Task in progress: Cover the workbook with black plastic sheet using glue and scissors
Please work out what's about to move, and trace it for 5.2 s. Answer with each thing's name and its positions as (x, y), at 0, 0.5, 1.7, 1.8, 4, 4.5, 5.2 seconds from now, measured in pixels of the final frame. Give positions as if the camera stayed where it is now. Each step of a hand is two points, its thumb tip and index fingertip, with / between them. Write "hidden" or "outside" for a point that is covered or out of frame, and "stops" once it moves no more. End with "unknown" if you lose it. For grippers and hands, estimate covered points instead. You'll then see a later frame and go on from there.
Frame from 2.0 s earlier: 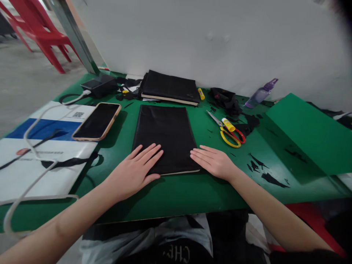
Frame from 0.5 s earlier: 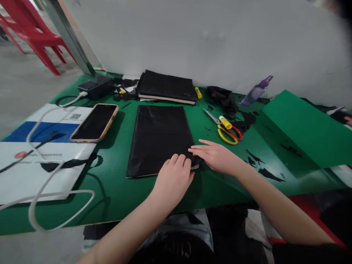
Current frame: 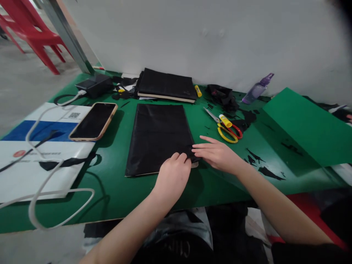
workbook: (161, 140) (162, 140) (163, 139) (163, 139) (172, 139) stops
black plastic cover sheet: (162, 148) (163, 148) (164, 152) (164, 152) hidden (131, 184) (121, 191)
left hand: (187, 165)/(188, 166) (187, 166)/(188, 164) (150, 203)/(149, 177) (150, 202)/(150, 177) unknown
right hand: (202, 156)/(194, 157) (205, 157)/(197, 144) (193, 156)/(205, 163) (193, 154)/(203, 162) (211, 163)/(200, 139) (182, 166)/(174, 158) (130, 203)/(116, 180)

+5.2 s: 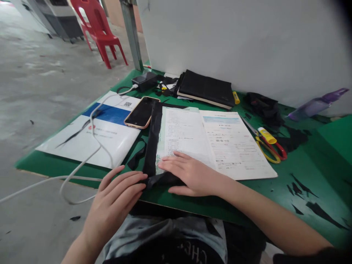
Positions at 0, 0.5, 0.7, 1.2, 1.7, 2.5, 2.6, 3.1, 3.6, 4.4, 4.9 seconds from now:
workbook: (209, 143) (209, 143) (209, 143) (209, 143) (210, 144) (210, 140) (210, 139) (212, 136) stops
black plastic cover sheet: (159, 180) (158, 194) (157, 195) (167, 197) (182, 193) (181, 179) (181, 178) (154, 181) stops
yellow glue stick: (267, 136) (267, 136) (267, 136) (267, 136) (263, 130) (222, 122) (221, 122) (225, 120) (203, 140) (155, 152) (161, 165)
left hand: (138, 190)/(145, 190) (138, 195)/(143, 197) (144, 196)/(149, 192) (147, 224)/(148, 202) (171, 184)/(177, 166) (176, 167)/(181, 159) (176, 167)/(182, 158) (164, 167)/(169, 155) (151, 156)/(160, 147) unknown
right hand: (169, 193)/(159, 168) (167, 195)/(163, 184) (166, 197)/(166, 196) (203, 147)/(199, 147) (257, 132)/(266, 133) (219, 125)/(220, 121) (220, 125)/(221, 121) (225, 121)/(225, 116) (199, 142)/(198, 137) (142, 152)/(151, 162) (151, 151)/(161, 157)

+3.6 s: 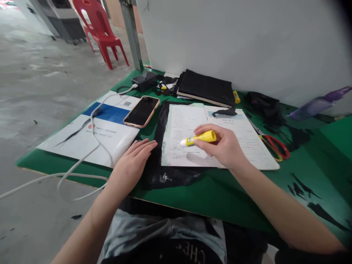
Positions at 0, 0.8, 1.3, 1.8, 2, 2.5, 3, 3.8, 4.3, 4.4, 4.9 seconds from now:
yellow glue stick: (200, 139) (149, 149) (155, 160) (155, 160) (167, 160) (161, 155) (171, 151) (170, 153) (184, 150) (185, 147) (181, 156)
right hand: (197, 141)/(197, 136) (140, 150)/(148, 160) (148, 149)/(158, 155) (143, 164)/(152, 173) (159, 148)/(168, 155) (149, 160)/(158, 168) (159, 150)/(168, 155) (159, 161)/(169, 167) (180, 135)/(179, 145) (183, 130)/(178, 138) (173, 137)/(175, 148)

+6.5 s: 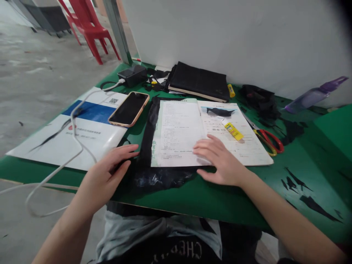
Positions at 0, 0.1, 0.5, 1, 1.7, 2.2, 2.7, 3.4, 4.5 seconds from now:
black plastic cover sheet: (161, 179) (161, 179) (161, 179) (160, 178) (161, 162) (162, 158) stops
left hand: (132, 162)/(138, 150) (135, 168)/(142, 154) (123, 175)/(134, 158) (128, 177)/(145, 165) (141, 166)/(144, 151) (139, 160)/(137, 141) (138, 159)/(132, 137) (139, 158)/(139, 149) (139, 158)/(139, 147)
right hand: (200, 168)/(194, 154) (193, 178)/(186, 164) (193, 172)/(186, 166) (192, 170)/(188, 168) (191, 165)/(188, 165) (191, 162)/(191, 162) (190, 161)/(192, 162) (193, 161)/(194, 163) (193, 158)/(197, 163)

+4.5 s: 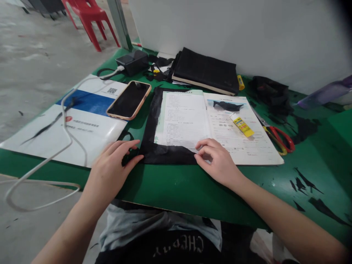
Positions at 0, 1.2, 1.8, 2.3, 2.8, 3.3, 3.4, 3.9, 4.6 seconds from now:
black plastic cover sheet: (164, 155) (164, 154) (163, 153) (171, 154) stops
left hand: (140, 154)/(140, 142) (140, 159)/(145, 148) (183, 196)/(183, 162) (183, 198)/(183, 162) (182, 195)/(183, 162) (182, 194)/(183, 161) (181, 194)/(183, 161) (182, 194)/(182, 160) (203, 201)/(195, 169)
right hand: (198, 155)/(202, 161) (197, 156)/(202, 161) (198, 156)/(202, 160) (199, 184)/(196, 174) (188, 206)/(186, 172) (189, 203)/(191, 163) (191, 200)/(192, 161) (203, 192)/(199, 158) (210, 188)/(201, 156)

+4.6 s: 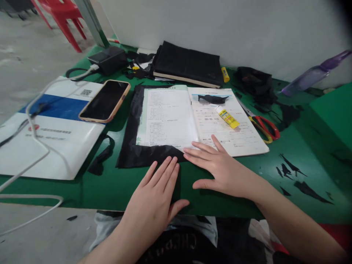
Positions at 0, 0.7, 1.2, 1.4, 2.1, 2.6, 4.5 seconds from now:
red and yellow scissors: (259, 123) (259, 123) (259, 123) (259, 123) (261, 120) (257, 121) (266, 107)
left hand: (189, 200)/(180, 167) (186, 194)/(182, 166) (192, 196)/(190, 169) (193, 198)/(190, 168) (191, 197)/(190, 168) (191, 197)/(190, 168) (168, 150)/(169, 141)
right hand: (194, 185)/(184, 154) (200, 164)/(190, 160) (217, 141)/(207, 140) (244, 118)/(235, 120) (262, 123)/(267, 120) (256, 126)/(262, 125) (258, 114)/(266, 110)

